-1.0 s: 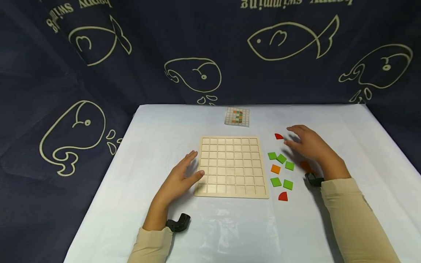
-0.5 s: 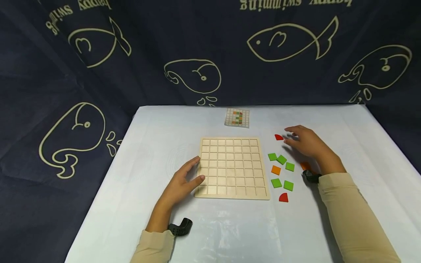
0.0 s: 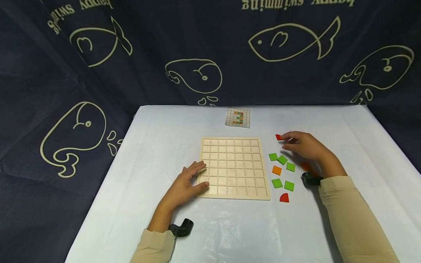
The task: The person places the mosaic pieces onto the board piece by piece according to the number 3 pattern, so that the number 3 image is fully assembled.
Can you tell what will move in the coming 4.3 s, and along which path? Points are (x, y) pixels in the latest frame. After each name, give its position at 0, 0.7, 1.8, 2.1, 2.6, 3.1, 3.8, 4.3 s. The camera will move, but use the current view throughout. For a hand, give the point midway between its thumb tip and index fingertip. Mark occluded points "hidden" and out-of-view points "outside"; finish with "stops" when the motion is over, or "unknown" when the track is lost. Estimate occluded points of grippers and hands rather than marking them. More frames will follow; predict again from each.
green square tile: (273, 157) (273, 157) (273, 157) (273, 157) (273, 157) (274, 157) (270, 151) (258, 147)
right hand: (283, 143) (274, 155) (275, 157) (275, 158) (275, 158) (275, 158) (272, 152) (258, 148)

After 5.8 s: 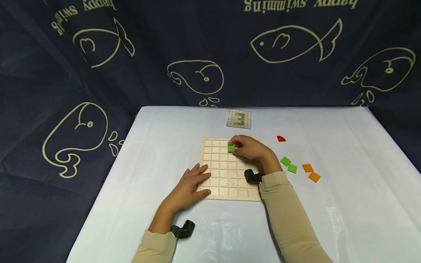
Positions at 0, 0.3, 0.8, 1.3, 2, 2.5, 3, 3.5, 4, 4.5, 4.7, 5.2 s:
right hand: (232, 149) (232, 150) (231, 150) (232, 149) (246, 140) (266, 137) (281, 144) (297, 152) (307, 160) (308, 167) stops

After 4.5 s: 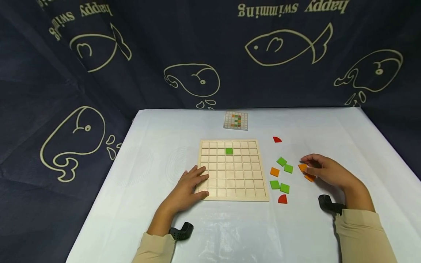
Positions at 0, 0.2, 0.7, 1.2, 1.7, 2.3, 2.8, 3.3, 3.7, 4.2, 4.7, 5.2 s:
orange square tile: (303, 168) (303, 168) (303, 167) (302, 167) (303, 166) (303, 166) (302, 165) (290, 155) (274, 150) (255, 146) (235, 145) (223, 147)
right hand: (304, 166) (304, 167) (302, 167) (302, 168) (303, 167) (303, 167) (302, 166) (291, 156) (276, 151) (255, 146) (235, 146) (223, 148)

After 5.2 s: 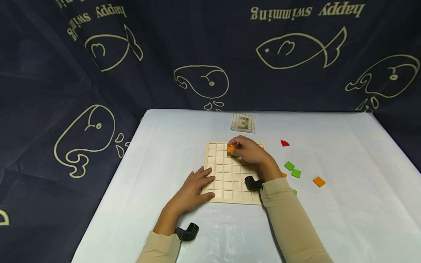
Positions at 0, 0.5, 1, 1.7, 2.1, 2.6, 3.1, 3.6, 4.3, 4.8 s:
right hand: (231, 150) (227, 152) (227, 153) (227, 152) (230, 146) (253, 140) (282, 137) (285, 142) stops

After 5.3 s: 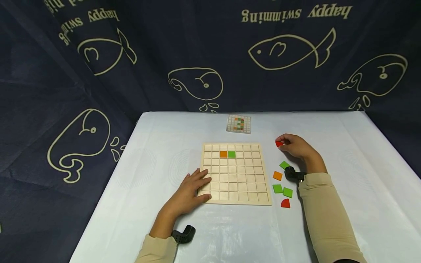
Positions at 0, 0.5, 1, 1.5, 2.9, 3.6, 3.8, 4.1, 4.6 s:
red quarter-circle tile: (280, 143) (278, 143) (271, 141) (253, 144) (239, 153) stops
right hand: (280, 145) (279, 144) (271, 142) (252, 145) (239, 155) (239, 155) (239, 155) (239, 155) (249, 152)

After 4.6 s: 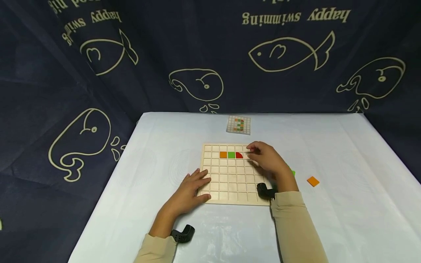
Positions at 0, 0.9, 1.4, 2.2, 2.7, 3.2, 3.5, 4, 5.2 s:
green square tile: (284, 166) (284, 166) (284, 167) (283, 166) (276, 162) (256, 162) (248, 161) (240, 161) (240, 162)
right hand: (249, 153) (284, 164) (285, 168) (285, 167) (279, 163) (257, 162) (248, 161) (241, 161) (242, 162)

